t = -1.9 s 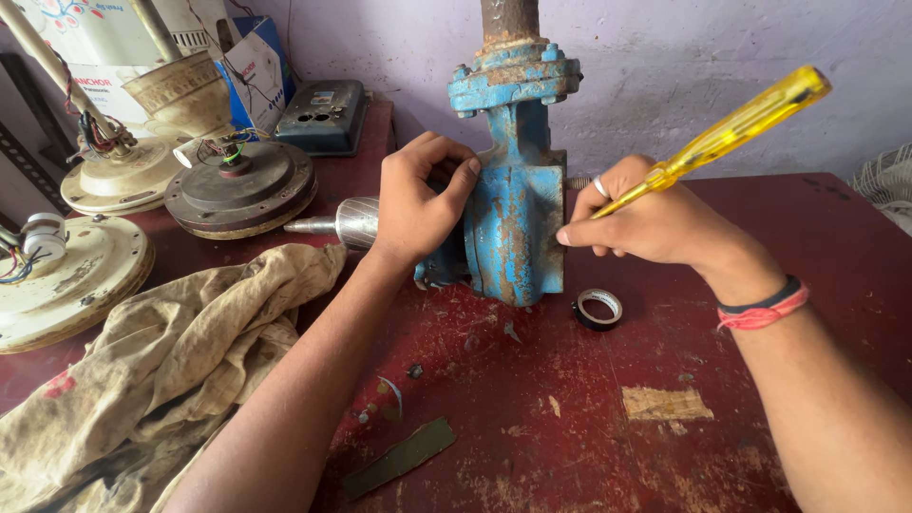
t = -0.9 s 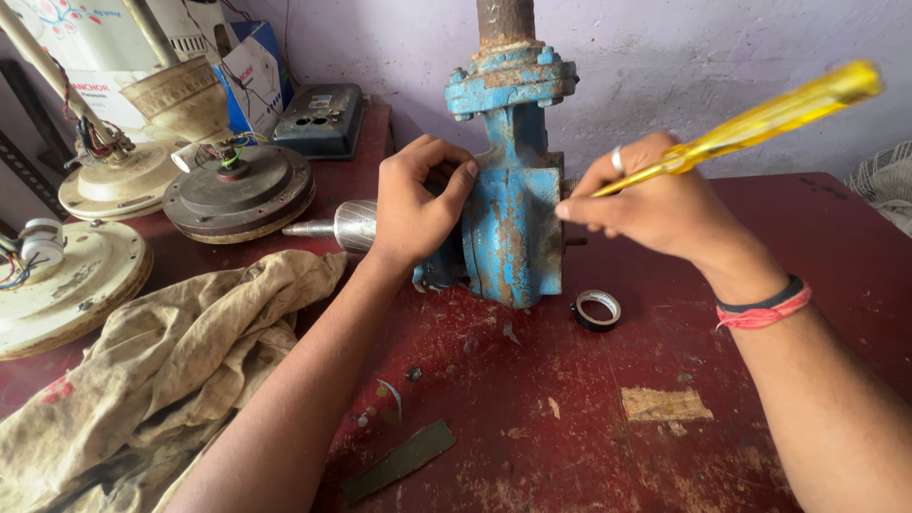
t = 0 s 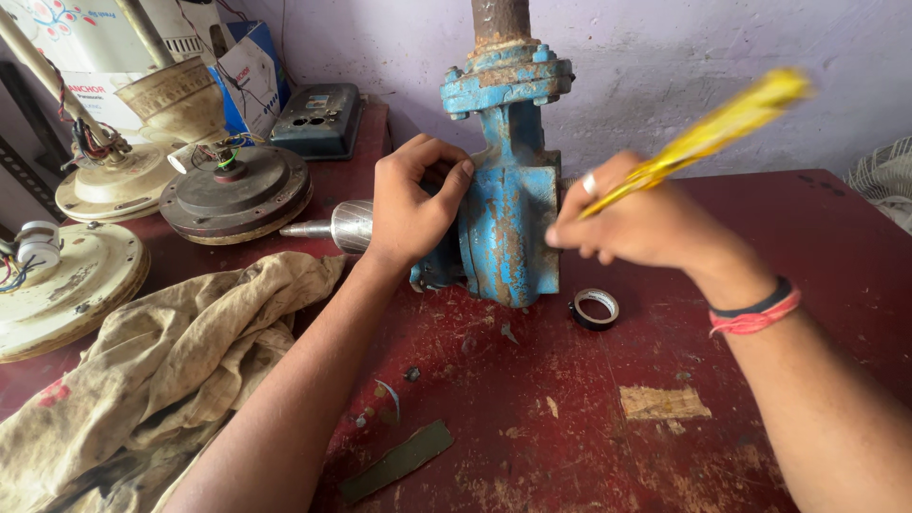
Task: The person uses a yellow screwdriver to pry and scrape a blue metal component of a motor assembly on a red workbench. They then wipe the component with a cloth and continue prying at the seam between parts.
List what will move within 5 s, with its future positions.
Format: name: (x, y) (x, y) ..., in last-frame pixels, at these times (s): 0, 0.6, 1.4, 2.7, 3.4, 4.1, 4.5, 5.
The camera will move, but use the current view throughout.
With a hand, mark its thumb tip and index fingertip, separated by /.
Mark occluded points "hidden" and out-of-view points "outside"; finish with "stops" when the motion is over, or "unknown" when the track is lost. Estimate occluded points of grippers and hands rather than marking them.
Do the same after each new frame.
yellow screwdriver: (664, 165) (644, 156) (842, 267) (662, 304) (678, 319) stops
dark green sandpaper strip: (398, 459) (398, 459) (398, 459) (388, 467) (591, 328) (574, 369) (562, 360) (591, 356)
left hand: (466, 166)/(466, 167) (465, 165)/(465, 166) (465, 168)/(464, 166) (418, 426)/(437, 395) (574, 299)/(548, 291) (503, 178)/(504, 167) stops
right hand: (553, 232)/(565, 238) (545, 234)/(558, 238) (724, 231)/(714, 232) (648, 276)/(659, 272) (565, 346)/(578, 358) (554, 379)/(558, 352) (576, 375)/(568, 348) (574, 316)/(576, 319)

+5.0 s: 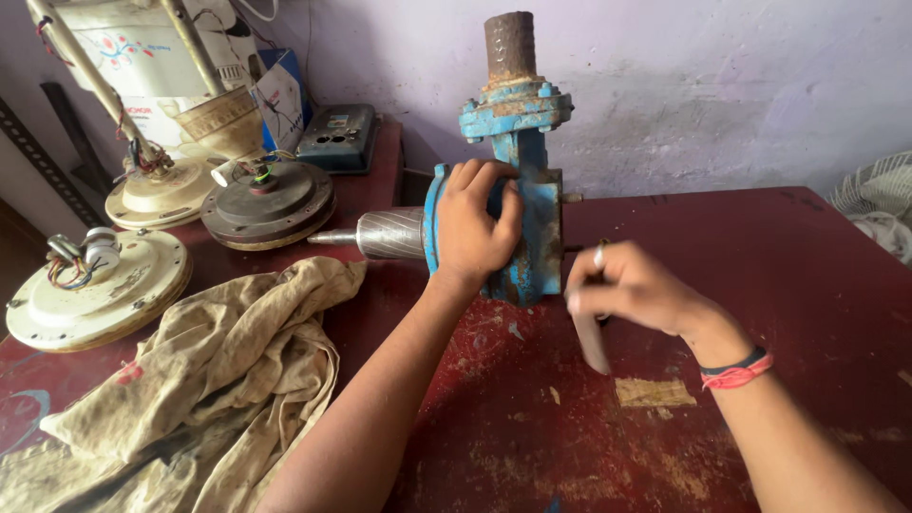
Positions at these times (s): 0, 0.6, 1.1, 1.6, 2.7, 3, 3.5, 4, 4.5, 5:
dark green sandpaper strip: (589, 336) (594, 254) (578, 253) (585, 245) (576, 258) (579, 245) (584, 268) (580, 243) (581, 255) (582, 240)
right hand: (574, 305)/(576, 308) (576, 241)/(576, 234) (553, 241)/(566, 250) (552, 235)/(566, 250) (551, 236)/(566, 258) (554, 234)/(567, 253) (547, 246)/(561, 260) (549, 229)/(566, 249) (548, 232)/(560, 250) (552, 220)/(562, 229)

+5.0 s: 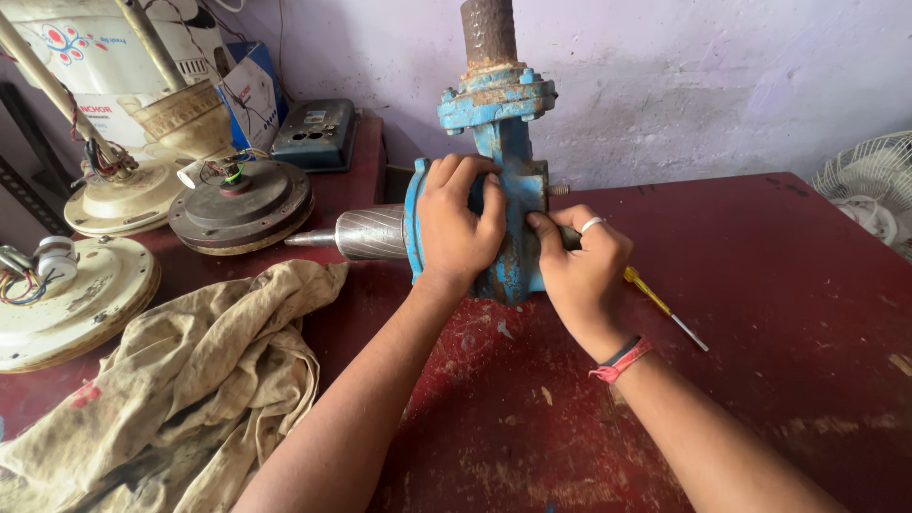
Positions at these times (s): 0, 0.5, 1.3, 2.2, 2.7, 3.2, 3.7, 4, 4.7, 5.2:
dark green sandpaper strip: (567, 237) (566, 246) (567, 262) (571, 263) (566, 244) (568, 244) (566, 261) (568, 240) (571, 260) (565, 250)
right hand: (537, 215)/(547, 224) (534, 228)/(547, 246) (535, 237)/(550, 258) (537, 243)/(553, 264) (535, 223)/(556, 245) (536, 221)/(550, 244) (537, 231)/(557, 254) (535, 220)/(556, 241) (539, 235)/(556, 247) (537, 226)/(554, 251)

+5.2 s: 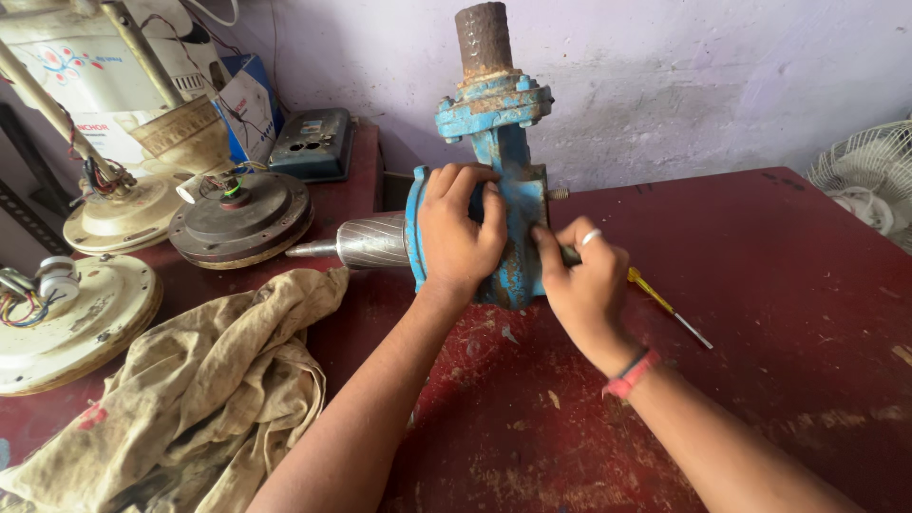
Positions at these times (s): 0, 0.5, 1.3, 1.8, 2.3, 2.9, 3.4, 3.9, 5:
dark green sandpaper strip: (567, 254) (575, 264) (573, 257) (570, 255) (575, 271) (580, 245) (575, 264) (586, 269) (572, 272)
right hand: (539, 230)/(557, 255) (542, 239)/(561, 258) (541, 234)/(558, 259) (544, 231)/(562, 258) (542, 246)/(562, 270) (544, 227)/(568, 252) (538, 251)/(559, 265) (547, 266)/(571, 281) (541, 241)/(559, 265)

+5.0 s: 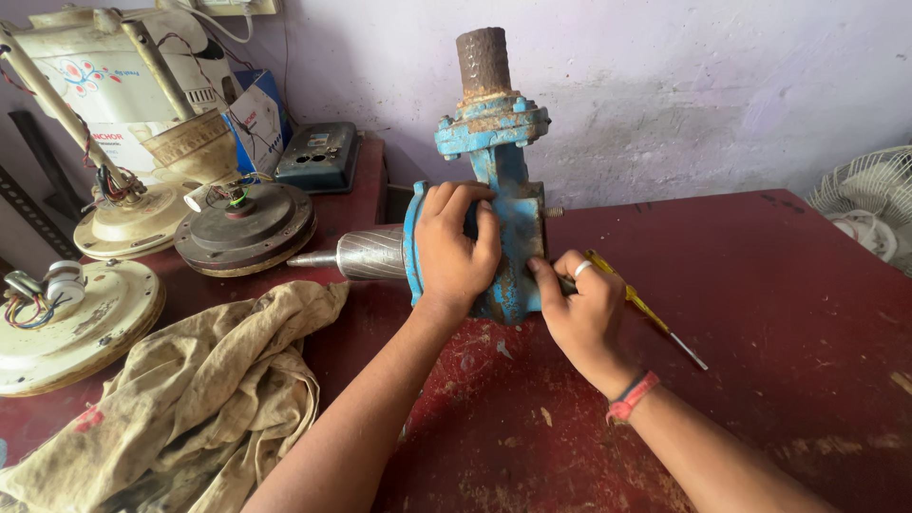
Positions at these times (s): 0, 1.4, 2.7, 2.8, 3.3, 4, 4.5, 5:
dark green sandpaper strip: (566, 285) (568, 283) (566, 268) (569, 264) (571, 277) (623, 244) (609, 249) (607, 251)
stained beige cloth: (178, 399) (178, 399) (178, 399) (178, 399) (178, 399) (178, 399) (255, 495) (419, 378)
left hand: (484, 202)/(489, 198) (482, 204)/(488, 199) (482, 206)/(488, 200) (482, 206)/(487, 199) (484, 205)/(489, 199) (330, 286)/(293, 240) (340, 365)/(349, 366) (573, 308)/(565, 242)
right hand: (535, 254)/(552, 278) (533, 254)/(557, 282) (534, 241)/(562, 274) (532, 240)/(564, 274) (535, 255)/(567, 283) (630, 223)/(649, 257) (612, 229)/(631, 259) (614, 231)/(630, 262)

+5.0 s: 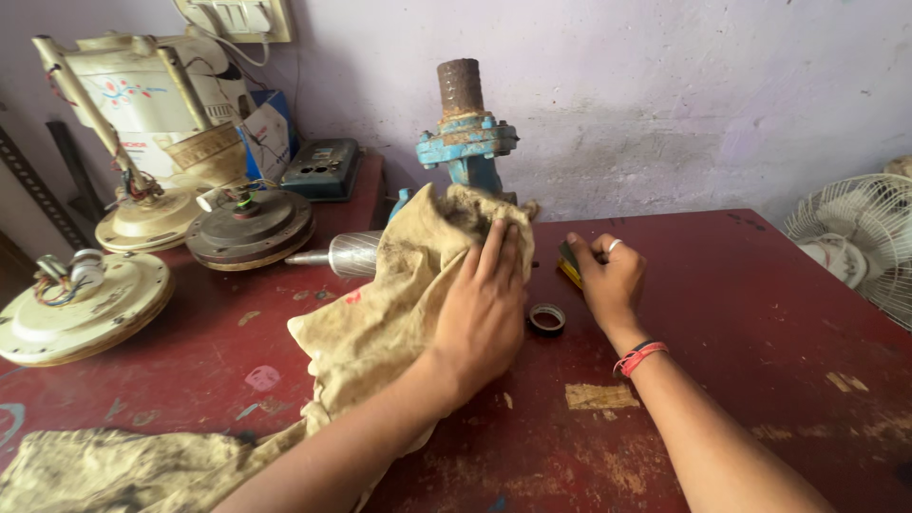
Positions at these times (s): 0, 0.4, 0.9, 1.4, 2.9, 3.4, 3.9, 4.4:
stained beige cloth: (378, 335) (400, 337) (394, 334) (389, 335) (383, 333) (377, 330) stops
left hand: (524, 297)/(518, 240) (547, 357)/(538, 285) (539, 361)/(521, 289) (528, 354)/(519, 285) (519, 343)/(512, 279) (540, 335)/(520, 257) (542, 324)/(525, 247) (526, 327)/(522, 255)
right hand: (573, 236)/(587, 264) (565, 245)/(575, 263) (562, 254)/(568, 262) (559, 257)/(565, 265) (547, 256)/(546, 260) (548, 257)/(554, 269) (549, 259)/(551, 266) (540, 258)/(553, 276)

